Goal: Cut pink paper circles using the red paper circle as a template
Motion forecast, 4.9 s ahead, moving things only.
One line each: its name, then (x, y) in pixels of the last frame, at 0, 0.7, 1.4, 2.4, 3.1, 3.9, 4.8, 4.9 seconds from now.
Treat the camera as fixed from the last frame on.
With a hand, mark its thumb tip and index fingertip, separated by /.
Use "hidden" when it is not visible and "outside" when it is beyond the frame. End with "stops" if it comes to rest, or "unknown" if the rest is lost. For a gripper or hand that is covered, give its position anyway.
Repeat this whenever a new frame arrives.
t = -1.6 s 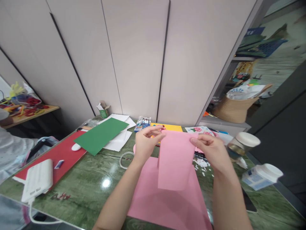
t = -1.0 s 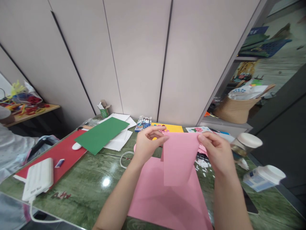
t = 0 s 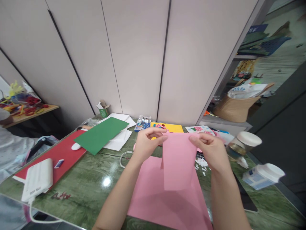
folded pink paper: (179, 160) (181, 162) (182, 161) (175, 159) (172, 164) (173, 164) (170, 159) (170, 159)
left hand: (167, 137)/(166, 132) (170, 141)/(173, 134) (172, 145)/(179, 140) (172, 147)/(187, 147) (174, 152)/(184, 156) (171, 152)/(183, 154) (169, 147)/(181, 149) (168, 146)/(181, 147)
right hand: (191, 138)/(200, 148) (192, 138)/(204, 149) (197, 133)/(197, 138) (186, 143)/(184, 144) (180, 148)/(179, 150) (180, 146)/(180, 151) (181, 144)/(181, 149) (180, 144)/(180, 148)

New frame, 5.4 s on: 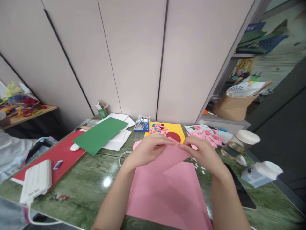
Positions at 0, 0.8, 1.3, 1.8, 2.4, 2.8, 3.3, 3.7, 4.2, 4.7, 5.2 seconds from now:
folded pink paper: (168, 158) (169, 157) (170, 158) (171, 158) (172, 158) (174, 160) (175, 159) (177, 158) (177, 155) (177, 152) (178, 150)
left hand: (166, 144)/(179, 145) (163, 143)/(175, 140) (161, 142)/(169, 136) (162, 143)/(170, 137) (163, 145)/(169, 133) (166, 148)/(172, 136) (166, 148)/(172, 133) (166, 150)/(171, 131) (165, 148)/(171, 130) (166, 146)/(169, 127) (165, 145)/(169, 126)
right hand: (180, 144)/(186, 153) (187, 145)/(200, 153) (196, 141)/(200, 149) (195, 142)/(198, 147) (194, 138)/(196, 146) (196, 135)/(200, 148) (193, 134)/(198, 148) (193, 135)/(198, 147) (191, 135)/(200, 147) (196, 133)/(196, 144) (191, 134)/(194, 142)

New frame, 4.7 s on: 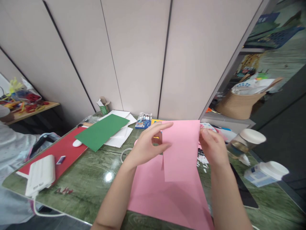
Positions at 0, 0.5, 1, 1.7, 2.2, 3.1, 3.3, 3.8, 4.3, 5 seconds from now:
folded pink paper: (181, 151) (181, 148) (181, 145) (179, 141) (179, 141) (177, 138) (178, 139) (177, 138) (178, 135) (177, 133)
left hand: (169, 144)/(173, 125) (169, 143)/(173, 124) (168, 138)/(170, 120) (166, 136)/(168, 118) (166, 137)/(168, 118) (165, 137)/(166, 117) (166, 137)/(167, 117) (166, 134)/(169, 125) (166, 139)/(169, 121) (166, 138)/(166, 118)
right hand: (200, 131)/(200, 143) (195, 133)/(198, 141) (197, 131)/(197, 142) (193, 132)/(191, 137) (192, 132)/(189, 137) (191, 135)/(192, 143) (191, 135)/(191, 143) (191, 134)/(190, 141) (191, 134)/(190, 138) (191, 135)/(192, 142)

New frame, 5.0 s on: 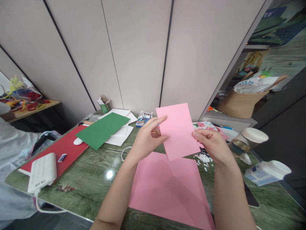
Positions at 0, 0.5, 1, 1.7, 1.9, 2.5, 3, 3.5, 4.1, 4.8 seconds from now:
folded pink paper: (178, 132) (176, 127) (176, 126) (176, 122) (176, 120) (176, 115) (177, 136) (180, 140) (174, 160) (173, 163)
left hand: (167, 137)/(168, 117) (166, 137)/(166, 113) (167, 135)/(164, 112) (167, 133)/(169, 120) (168, 134)/(169, 118) (168, 134)/(167, 113) (172, 145)/(180, 128) (176, 143)/(182, 133) (174, 135)/(173, 139) (177, 138)/(167, 146)
right hand: (193, 134)/(193, 141) (192, 134)/(196, 143) (192, 133)/(192, 139) (192, 131)/(192, 138) (193, 130)/(192, 136) (194, 132)/(197, 149) (195, 133)/(196, 149) (198, 133)/(198, 148) (177, 145)/(188, 155) (174, 143)/(182, 155)

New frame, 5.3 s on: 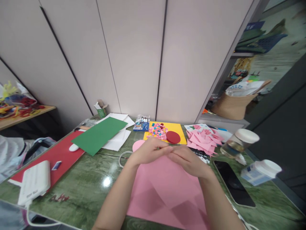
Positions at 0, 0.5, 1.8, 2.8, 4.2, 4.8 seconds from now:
folded pink paper: (171, 179) (170, 168) (168, 160) (172, 156) (170, 154) (173, 153)
left hand: (173, 148)/(158, 153) (171, 144)/(159, 149) (168, 144)/(168, 147) (167, 142)/(169, 144) (159, 136)/(161, 139) (160, 133)/(159, 136)
right hand: (168, 152)/(176, 163) (171, 150)/(181, 161) (176, 148)/(183, 159) (178, 147)/(181, 158) (186, 142)/(185, 151) (188, 142)/(188, 151)

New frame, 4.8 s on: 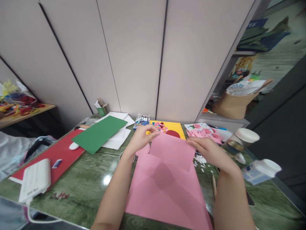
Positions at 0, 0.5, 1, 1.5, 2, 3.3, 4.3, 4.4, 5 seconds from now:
folded pink paper: (173, 151) (186, 119) (155, 115) (146, 121) (146, 120) (170, 168) (170, 163) stops
red paper circle: (173, 134) (173, 134) (173, 134) (173, 134) (173, 134) (174, 162) (174, 156) (174, 155) (171, 155)
left hand: (159, 132)/(159, 135) (154, 127)/(156, 117) (145, 120)/(146, 116) (140, 122)/(142, 117) (143, 122)/(145, 118) (172, 166)/(173, 162) (168, 162)/(170, 157) (167, 161)/(168, 156) (168, 163)/(169, 156)
right hand: (188, 141)/(188, 150) (209, 127)/(208, 137) (173, 134)/(171, 133) (170, 145)/(171, 141) (176, 137)/(175, 134) (181, 162)/(178, 156) (186, 156)/(188, 146) (183, 158)/(183, 151) (178, 160)/(181, 167)

